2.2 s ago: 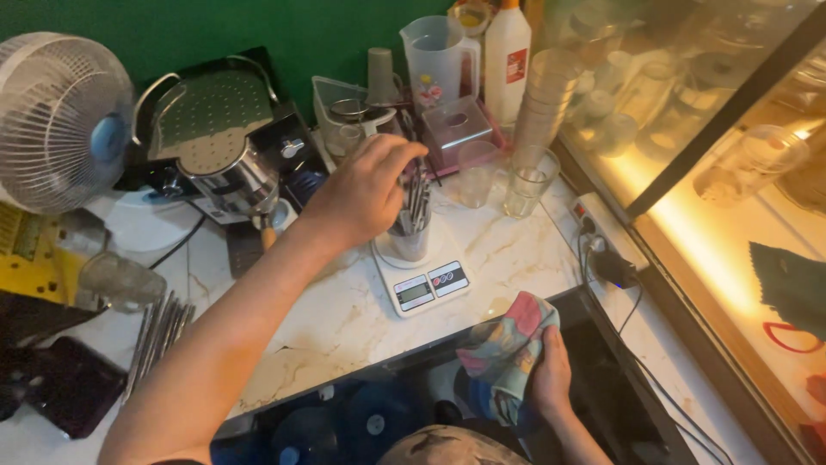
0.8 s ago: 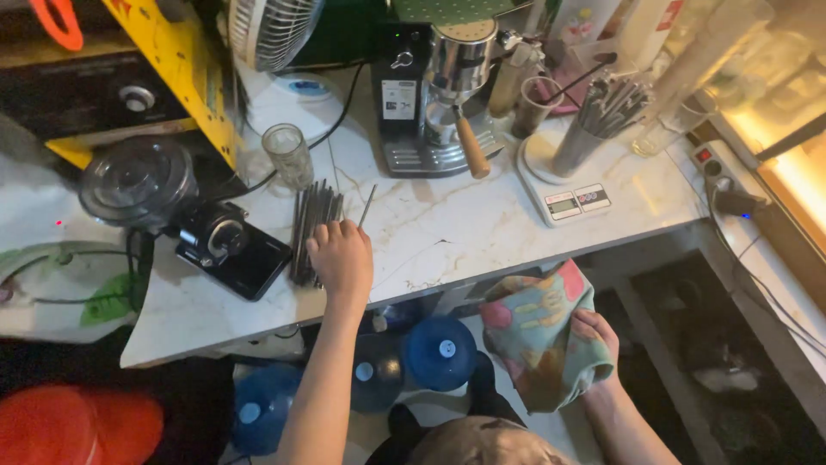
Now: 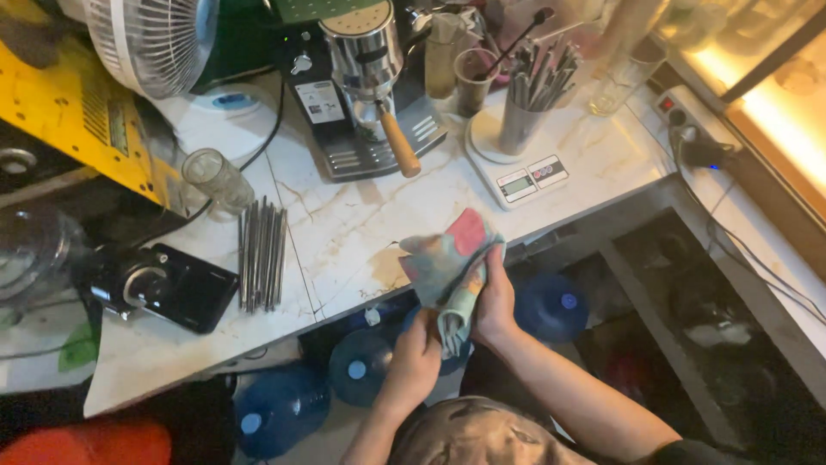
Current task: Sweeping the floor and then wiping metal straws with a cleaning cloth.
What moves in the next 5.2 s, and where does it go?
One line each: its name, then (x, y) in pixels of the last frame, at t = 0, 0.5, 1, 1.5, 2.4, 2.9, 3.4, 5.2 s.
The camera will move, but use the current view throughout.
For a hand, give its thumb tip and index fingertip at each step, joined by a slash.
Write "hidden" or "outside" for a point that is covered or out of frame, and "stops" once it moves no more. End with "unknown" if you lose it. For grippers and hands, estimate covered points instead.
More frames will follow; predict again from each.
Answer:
green and pink patterned cloth: (452, 271) (436, 289) (456, 298) (458, 281) (543, 227) (546, 247) (532, 253) (528, 373)
metal straw: (342, 242) (370, 253) (381, 296) (364, 276) (540, 44) hidden hidden hidden
left hand: (440, 331)/(444, 313) (399, 276)/(389, 259) (358, 305)/(352, 291) (376, 286)/(366, 274) (527, 31)/(519, 35) (595, 61)/(562, 16) (436, 213)/(413, 185) (425, 395)/(442, 386)
right hand: (501, 248)/(468, 239) (417, 282)/(398, 272) (446, 266)/(424, 268) (457, 257)/(459, 275) (568, 197)/(538, 206) (582, 217)/(561, 226) (562, 224)/(545, 229) (557, 342)/(536, 334)

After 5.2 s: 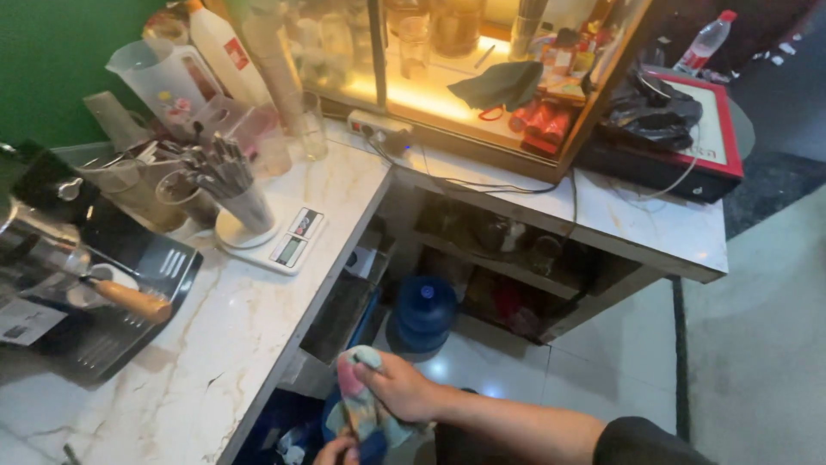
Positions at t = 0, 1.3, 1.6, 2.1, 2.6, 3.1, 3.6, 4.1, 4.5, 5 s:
green and pink patterned cloth: (361, 403) (537, 390) (526, 381) (592, 344) (613, 313) (590, 289) (583, 298) (556, 308) (555, 304) (529, 391)
metal straw: (348, 421) (465, 371) (447, 359) (471, 333) (501, 291) (512, 284) (506, 292) (490, 297) (499, 302) (455, 390)
left hand: outside/(361, 446) (443, 384)/(439, 378) (406, 376)/(401, 371) (416, 338)/(412, 337) (458, 300)/(464, 303) (486, 306)/(493, 305) (481, 310)/(490, 307) (477, 305)/(483, 300) (483, 304)/(489, 303) (459, 391)/(467, 375)
right hand: (362, 359)/(347, 364) (508, 364)/(498, 388) (510, 361)/(500, 371) (582, 328)/(562, 329) (612, 307)/(597, 314) (602, 298)/(579, 291) (590, 307)/(581, 310) (565, 324)/(558, 311) (565, 312)/(542, 302) (514, 386)/(496, 385)

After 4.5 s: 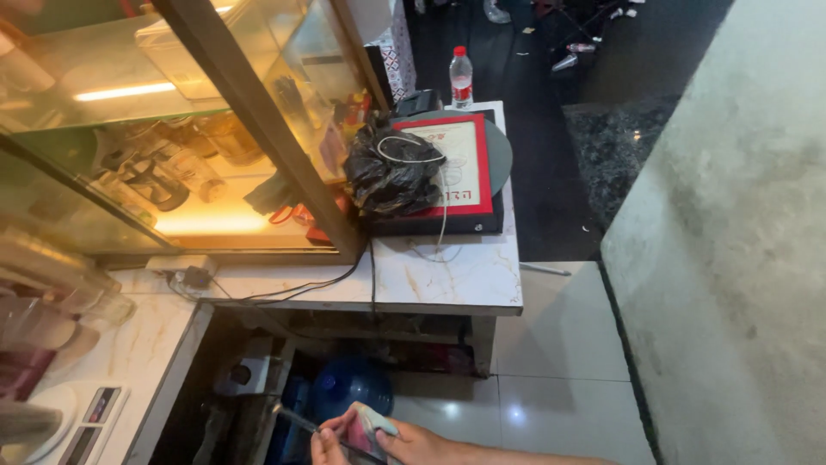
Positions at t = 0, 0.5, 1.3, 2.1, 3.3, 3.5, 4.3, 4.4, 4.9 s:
green and pink patterned cloth: (368, 428) outside outside outside outside outside (372, 464) (380, 458) outside
metal straw: (323, 433) outside outside hidden hidden hidden hidden hidden hidden
metal straw: hidden hidden hidden hidden outside outside (370, 458) hidden hidden
left hand: (320, 431)/(336, 421) outside outside outside outside outside outside/(363, 454) (382, 459)/(369, 446) outside/(364, 464)
right hand: (375, 438)/(358, 427) outside outside outside outside (315, 464)/outside outside/(361, 460) (384, 463)/(368, 453) outside/(357, 458)

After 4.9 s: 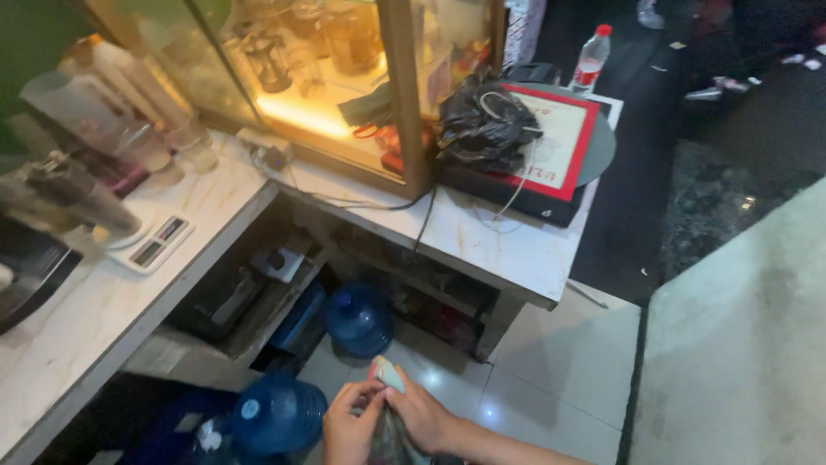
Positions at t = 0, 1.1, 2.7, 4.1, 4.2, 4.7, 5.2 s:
green and pink patterned cloth: (390, 411) (390, 375) hidden (277, 302) (262, 320) (165, 378) (174, 413)
metal straw: hidden hidden hidden (34, 426) (126, 379) (181, 410) (164, 414)
left hand: (381, 393)/(379, 384) (115, 441)/(126, 425) outside (34, 439)/(49, 436) (114, 399)/(128, 392) (140, 420)/(153, 417) (28, 456)/(32, 448)
right hand: (390, 388)/(380, 370) (389, 337)/(377, 337) unknown

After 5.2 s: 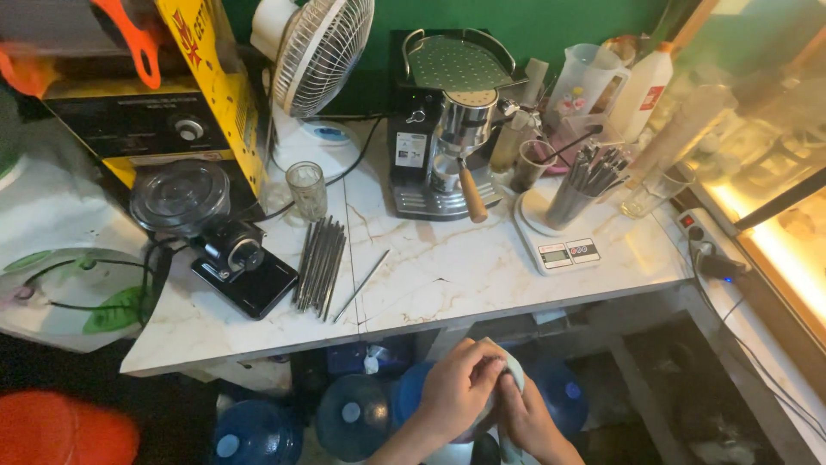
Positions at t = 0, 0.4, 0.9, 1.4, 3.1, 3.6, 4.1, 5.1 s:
green and pink patterned cloth: (508, 387) (498, 413) (523, 409) (574, 385) hidden hidden (534, 394) (553, 351)
metal straw: (499, 377) (495, 373) (519, 326) (541, 281) (603, 138) (603, 138) (603, 138) hidden
metal straw: (361, 285) (361, 285) (361, 285) (361, 285) (361, 285) (369, 273) (376, 262) hidden
left hand: (498, 362)/(499, 355) (487, 343)/(493, 338) (525, 359)/(532, 366) (514, 284)/(532, 299) (399, 108)/(401, 125) (416, 152)/(392, 160) (383, 280)/(371, 264) (559, 383)/(558, 385)
right hand: (509, 376)/(491, 363) (505, 388)/(489, 376) (522, 375)/(505, 368) (618, 359)/(586, 356) unknown

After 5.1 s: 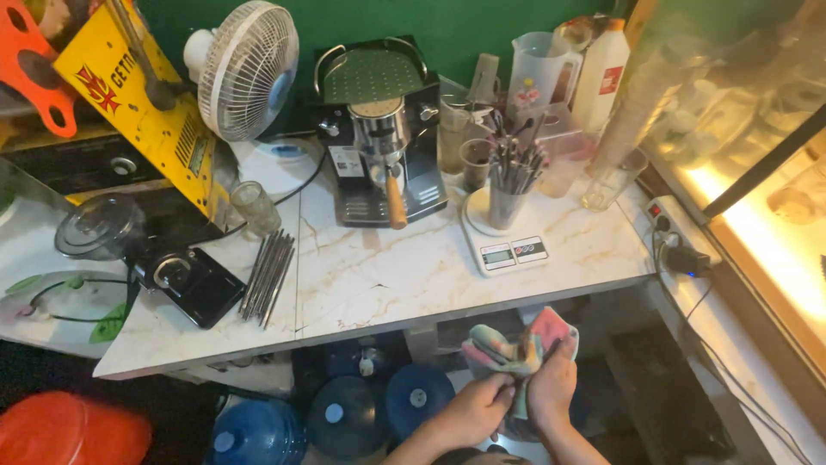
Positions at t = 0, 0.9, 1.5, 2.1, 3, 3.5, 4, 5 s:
green and pink patterned cloth: (519, 351) (531, 386) (596, 379) (650, 393) (615, 384) hidden hidden (482, 341)
metal straw: hidden (511, 344) (552, 140) hidden hidden hidden hidden hidden
left hand: (515, 387)/(516, 388) (519, 346)/(519, 337) (511, 129)/(504, 119) (540, 122)/(540, 103) (596, 158)/(569, 113) (454, 324)/(445, 310) (305, 282)/(295, 276) (466, 393)/(467, 372)
right hand: (569, 338)/(532, 335) (535, 384)/(538, 372) (622, 357)/(599, 351) (697, 382)/(659, 359) (661, 361)/(630, 349) unknown

